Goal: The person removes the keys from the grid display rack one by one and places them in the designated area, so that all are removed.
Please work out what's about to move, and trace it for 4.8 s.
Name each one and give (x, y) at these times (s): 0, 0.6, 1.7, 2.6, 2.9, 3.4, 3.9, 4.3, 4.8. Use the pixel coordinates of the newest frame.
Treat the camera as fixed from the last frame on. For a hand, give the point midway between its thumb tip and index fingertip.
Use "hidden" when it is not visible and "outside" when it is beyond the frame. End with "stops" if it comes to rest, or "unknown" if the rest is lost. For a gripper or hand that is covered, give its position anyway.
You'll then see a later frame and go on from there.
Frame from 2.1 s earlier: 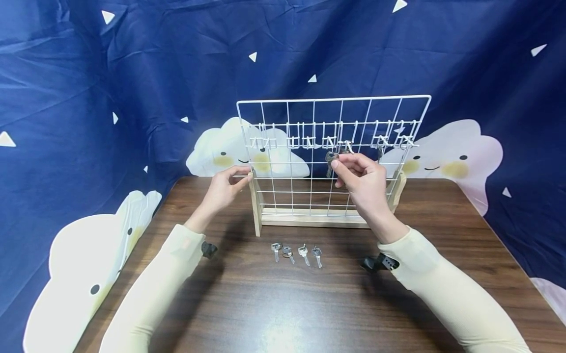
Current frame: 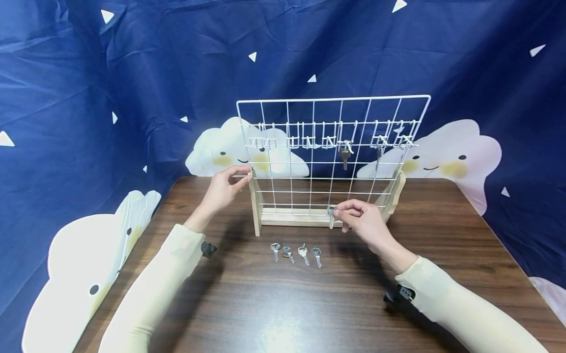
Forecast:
silver key: (332, 215) (330, 228) (327, 251) stops
right hand: (341, 212) (340, 224) (337, 248) (338, 250) (339, 250) (342, 241) (342, 231) (344, 220) (346, 205)

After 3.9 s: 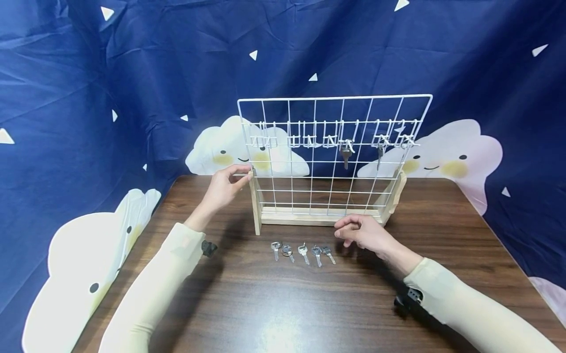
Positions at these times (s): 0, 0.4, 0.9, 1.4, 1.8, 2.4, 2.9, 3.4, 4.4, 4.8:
right hand: (343, 230) (345, 219) (347, 205) (350, 191) (352, 180) (356, 167) (357, 160) (354, 155) (355, 157) (358, 160)

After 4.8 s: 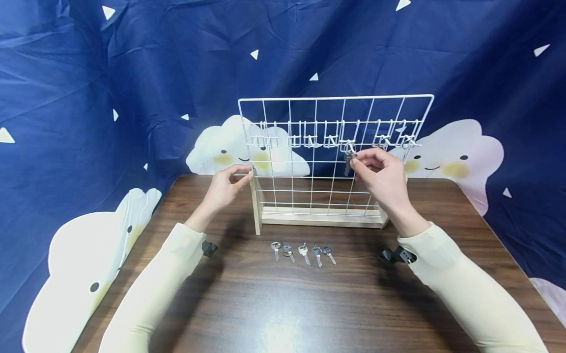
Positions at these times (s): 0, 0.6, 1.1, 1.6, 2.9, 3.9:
silver key: (348, 161) (352, 167) (356, 173) (352, 189) (345, 223) (342, 240)
right hand: (359, 160) (363, 165) (367, 172) (363, 185) (354, 218) (352, 236)

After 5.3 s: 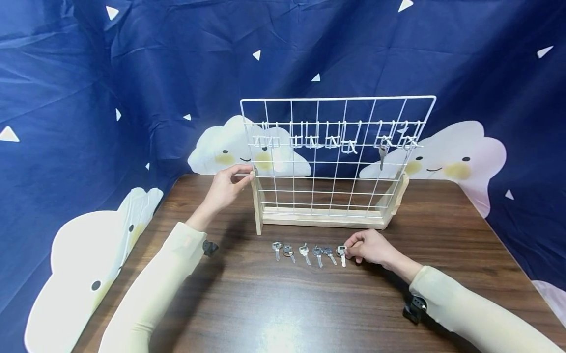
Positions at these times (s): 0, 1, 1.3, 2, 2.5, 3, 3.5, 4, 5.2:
right hand: (352, 251) (354, 246) (355, 241) (362, 221) (369, 206) (374, 196) (385, 181) (391, 166) (387, 154)

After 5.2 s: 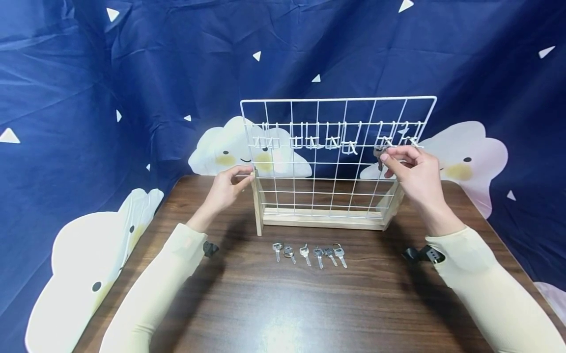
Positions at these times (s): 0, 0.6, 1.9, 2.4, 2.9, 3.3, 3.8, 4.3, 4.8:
silver key: (380, 158) (379, 159) (391, 165) (386, 175) (375, 197) (370, 205) (363, 218) (358, 231) (354, 242)
right hand: (388, 155) (387, 154) (401, 164) (396, 174) (384, 194) (380, 204) (373, 214) (367, 227) (364, 238)

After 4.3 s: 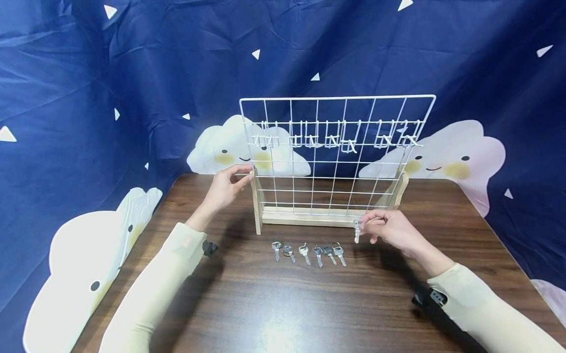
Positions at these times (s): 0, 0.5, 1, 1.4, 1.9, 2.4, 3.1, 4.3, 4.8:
silver key: (357, 229) (353, 241) (350, 250) stops
right hand: (366, 225) (363, 237) (359, 246) (359, 249) (358, 249) (360, 247) (368, 228) (379, 202) (386, 192)

